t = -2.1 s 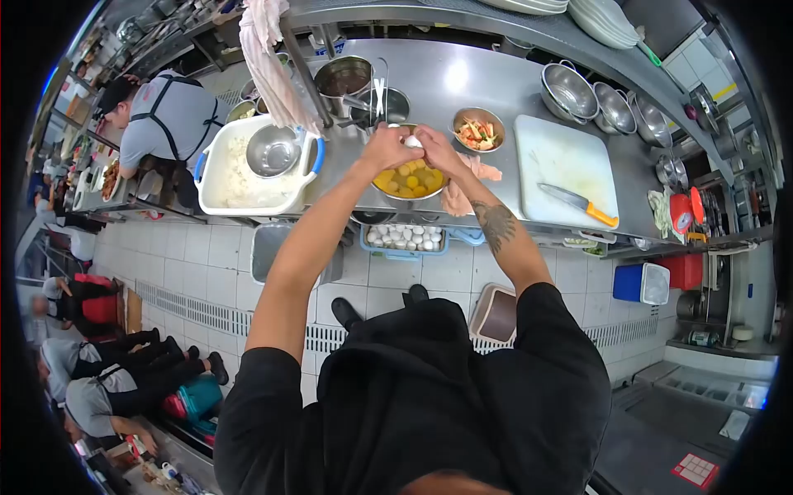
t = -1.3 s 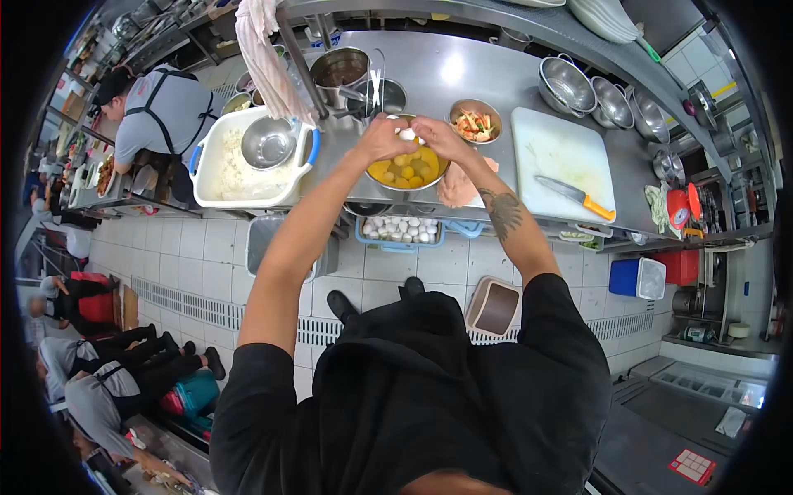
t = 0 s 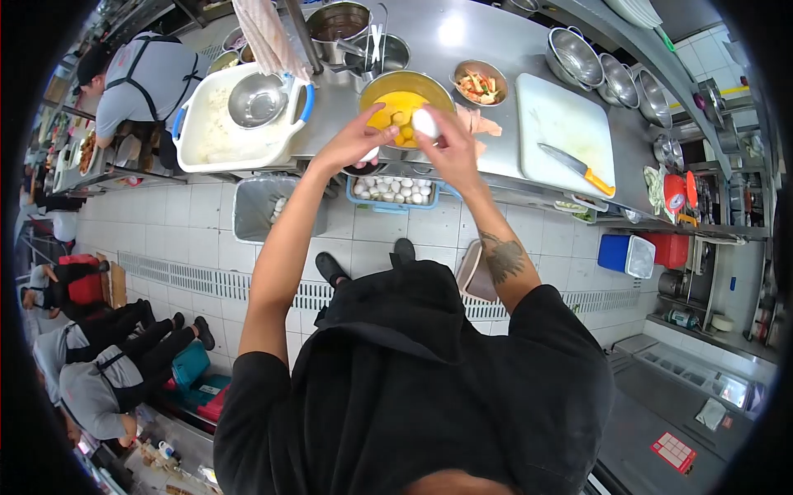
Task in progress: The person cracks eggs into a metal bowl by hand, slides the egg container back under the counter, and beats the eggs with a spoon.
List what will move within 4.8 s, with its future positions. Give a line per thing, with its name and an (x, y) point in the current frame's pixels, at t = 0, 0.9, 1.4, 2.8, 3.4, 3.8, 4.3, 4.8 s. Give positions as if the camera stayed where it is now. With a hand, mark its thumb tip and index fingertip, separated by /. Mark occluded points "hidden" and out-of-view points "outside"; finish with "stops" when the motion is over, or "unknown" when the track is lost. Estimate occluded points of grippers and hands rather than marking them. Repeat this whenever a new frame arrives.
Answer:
white egg: (425, 123) (411, 96) (411, 101) (412, 99) (416, 87) (257, 161) hidden hidden
white egg: (368, 153) hidden hidden hidden hidden hidden (338, 181) (448, 131)
left hand: (397, 130)/(382, 108) (419, 108)/(421, 86) (417, 111)/(417, 94) (419, 108)/(422, 90) (407, 102)/(419, 80) (260, 180)/(243, 143) (330, 136)/(332, 125) (392, 139)/(383, 144)
right hand: (420, 136)/(426, 110) (419, 85)/(412, 91) (413, 91)/(407, 99) (419, 92)/(411, 98) (408, 95)/(409, 80) (254, 166)/(254, 153) (338, 203)/(333, 168) (440, 138)/(448, 116)

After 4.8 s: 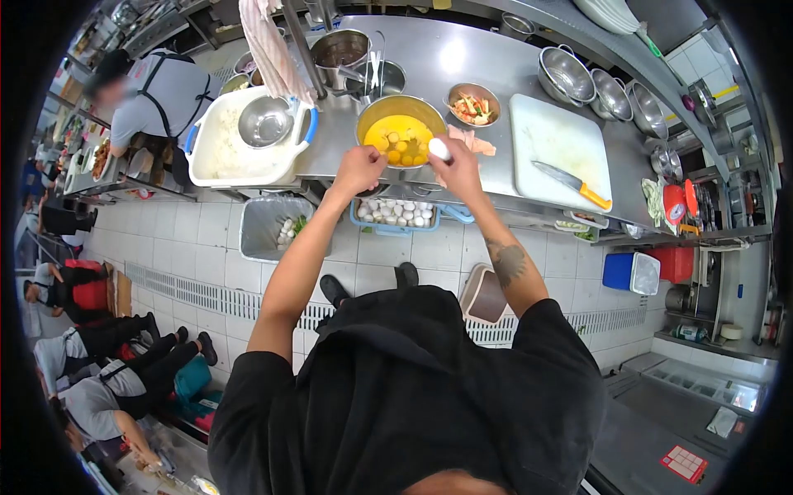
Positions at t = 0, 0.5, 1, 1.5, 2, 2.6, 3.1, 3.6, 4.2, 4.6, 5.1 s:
white egg: (439, 148) (410, 122) (411, 126) (404, 101) (269, 215) hidden hidden hidden hidden hidden hidden
white egg: hidden hidden hidden hidden hidden hidden hidden (439, 244) (448, 135) (428, 128) (410, 114)
white egg: hidden hidden hidden hidden hidden hidden hidden (383, 222) (351, 187) (386, 111) (370, 105)
white egg: hidden hidden hidden hidden hidden hidden hidden (389, 235) (351, 211) hidden hidden
left hand: (387, 157)/(379, 162) (411, 129)/(417, 108) (413, 135)/(417, 117) (392, 122)/(396, 93) (235, 256)/(223, 245) (416, 225)/(416, 213) (416, 220)/(415, 209) (395, 221)/(391, 226) (360, 187)/(366, 185) (408, 140)/(398, 126) (415, 123)/(408, 113)
right hand: (431, 155)/(438, 134) (416, 108)/(409, 115) (412, 115)/(409, 125) (392, 109)/(395, 91) (280, 224)/(291, 194) (424, 216)/(424, 209) (425, 208)/(426, 202) (442, 242)/(436, 238) (441, 144)/(450, 125) (433, 119)/(427, 126) (423, 104)/(419, 112)

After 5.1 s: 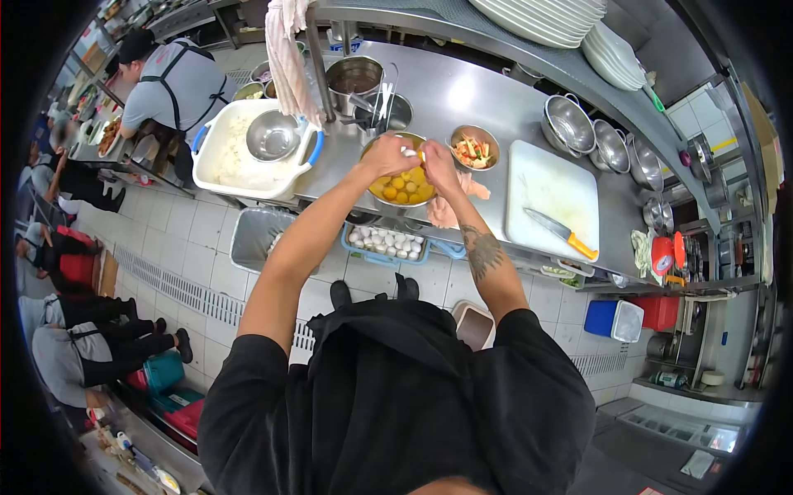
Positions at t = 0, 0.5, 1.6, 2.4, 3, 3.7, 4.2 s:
white egg: (375, 140) (360, 133) (430, 182) (412, 159) (414, 144) hidden hidden
white egg: hidden hidden (373, 201) hidden hidden (283, 233) (431, 191)
left hand: (416, 162)/(410, 151) (375, 141)/(369, 135) (407, 180)/(409, 170) (417, 173)/(418, 158) (405, 160)/(411, 136) (276, 229)/(273, 217) (383, 207)/(387, 189)
right hand: (426, 144)/(421, 152) (405, 134)/(396, 147) (419, 189)/(427, 167) (417, 150)/(410, 154) (398, 151)/(401, 136) (286, 253)/(269, 223) (423, 195)/(433, 177)

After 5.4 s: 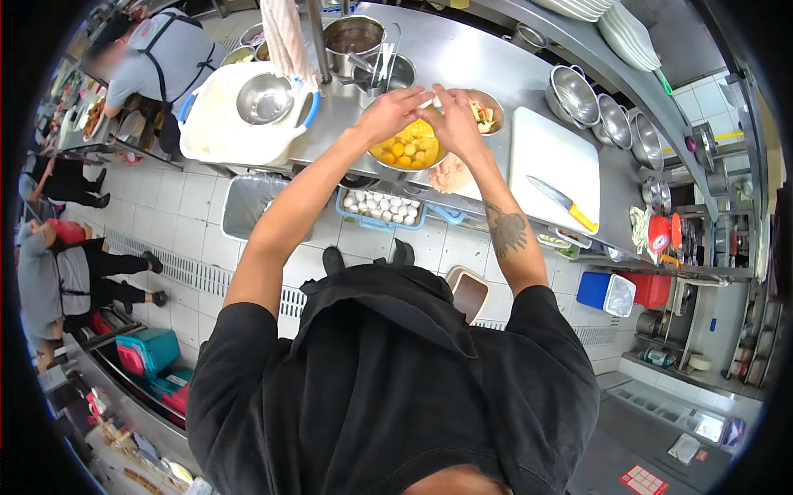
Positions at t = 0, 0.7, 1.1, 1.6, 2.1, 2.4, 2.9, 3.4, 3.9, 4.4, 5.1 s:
white egg: (429, 100) (242, 203) hidden hidden hidden hidden hidden hidden hidden hidden hidden
white egg: hidden hidden hidden hidden (405, 217) (413, 221) (422, 234) (371, 225) (450, 157) (441, 128) (419, 107)
white egg: hidden hidden hidden hidden hidden hidden (402, 206) (344, 221) (338, 161) (413, 122) (405, 109)
white egg: hidden hidden hidden hidden hidden hidden hidden (343, 238) (335, 185) (404, 99) (395, 86)
white egg: hidden hidden hidden hidden hidden hidden hidden (358, 224) (352, 167) hidden hidden
left hand: (416, 112)/(429, 95) (246, 252)/(239, 244) (379, 226)/(380, 215) (402, 208)/(405, 199) (405, 201)/(403, 194) (406, 203)/(406, 198) (398, 206)/(401, 198) (351, 229)/(360, 219) (349, 159)/(351, 169) (424, 134)/(415, 119) (412, 118)/(412, 97)
right hand: (428, 109)/(436, 88) (281, 220)/(286, 215) (403, 218)/(404, 203) (403, 217)/(403, 203) (404, 222)/(404, 210) (411, 221)/(412, 214) (424, 232)/(420, 226) (370, 230)/(366, 219) (443, 167)/(446, 147) (448, 120)/(436, 123) (423, 99)/(419, 101)

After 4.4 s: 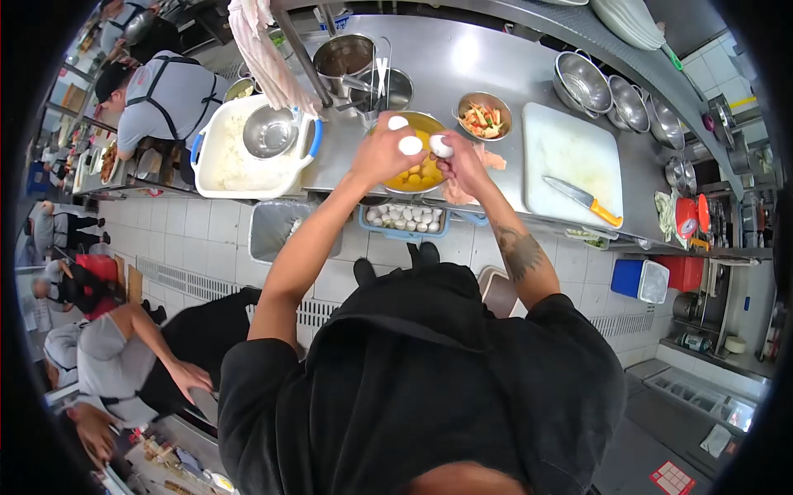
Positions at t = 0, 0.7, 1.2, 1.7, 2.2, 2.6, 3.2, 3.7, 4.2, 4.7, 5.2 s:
white egg: (441, 146) (415, 128) (359, 132) hidden hidden hidden hidden hidden hidden hidden hidden
white egg: (410, 145) (401, 132) (291, 155) (254, 230) (437, 168) (433, 146) (409, 135) (410, 135) (287, 188) hidden hidden
white egg: (398, 123) (386, 110) (320, 184) (265, 260) (341, 157) (368, 138) (390, 123) (393, 116) (222, 190) (331, 201) (444, 167)
left hand: (423, 156)/(413, 141) (409, 140)/(406, 119) (308, 149)/(304, 141) (239, 227)/(260, 226) (370, 165)/(359, 162) (397, 160)/(381, 149) (415, 151)/(404, 137) (409, 153)/(406, 133) (229, 189)/(229, 171) (345, 208)/(325, 164) (382, 177)/(375, 166)
right hand: (447, 137)/(436, 141) (417, 119)/(415, 121) (359, 118)/(346, 128) (257, 234)/(252, 215) (430, 176)/(437, 153) (440, 134)/(431, 142) (417, 125)/(416, 131) (410, 138)/(417, 133) (288, 176)/(283, 177) (333, 217)/(323, 189) (437, 175)/(443, 155)

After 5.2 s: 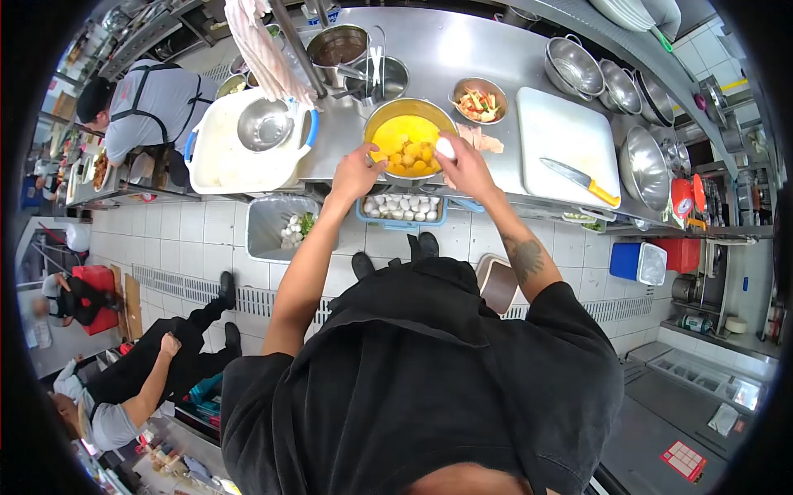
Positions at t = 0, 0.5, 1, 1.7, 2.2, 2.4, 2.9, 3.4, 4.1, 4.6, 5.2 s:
white egg: (445, 148) (417, 124) (412, 121) hidden hidden hidden hidden hidden hidden hidden hidden
white egg: hidden hidden hidden (290, 224) (446, 161) (447, 139) (423, 121) (422, 113) (266, 201) hidden hidden
left hand: (382, 162)/(374, 151) (423, 136)/(422, 112) (415, 133)/(415, 110) (256, 194)/(270, 187) (388, 147)/(393, 148) (405, 150)/(399, 134) (428, 132)/(430, 108) (415, 126)/(425, 109) (238, 249)/(230, 241) (308, 348)/(310, 351) (286, 307)/(290, 305)
right hand: (439, 157)/(443, 137) (429, 109)/(420, 120) (417, 110)/(411, 108) (290, 240)/(275, 214) (445, 168)/(450, 148) (443, 140)/(442, 131) (437, 102)/(423, 116) (429, 107)/(432, 107) (257, 207)/(259, 200) (297, 227)/(304, 212) (416, 228)/(422, 220)

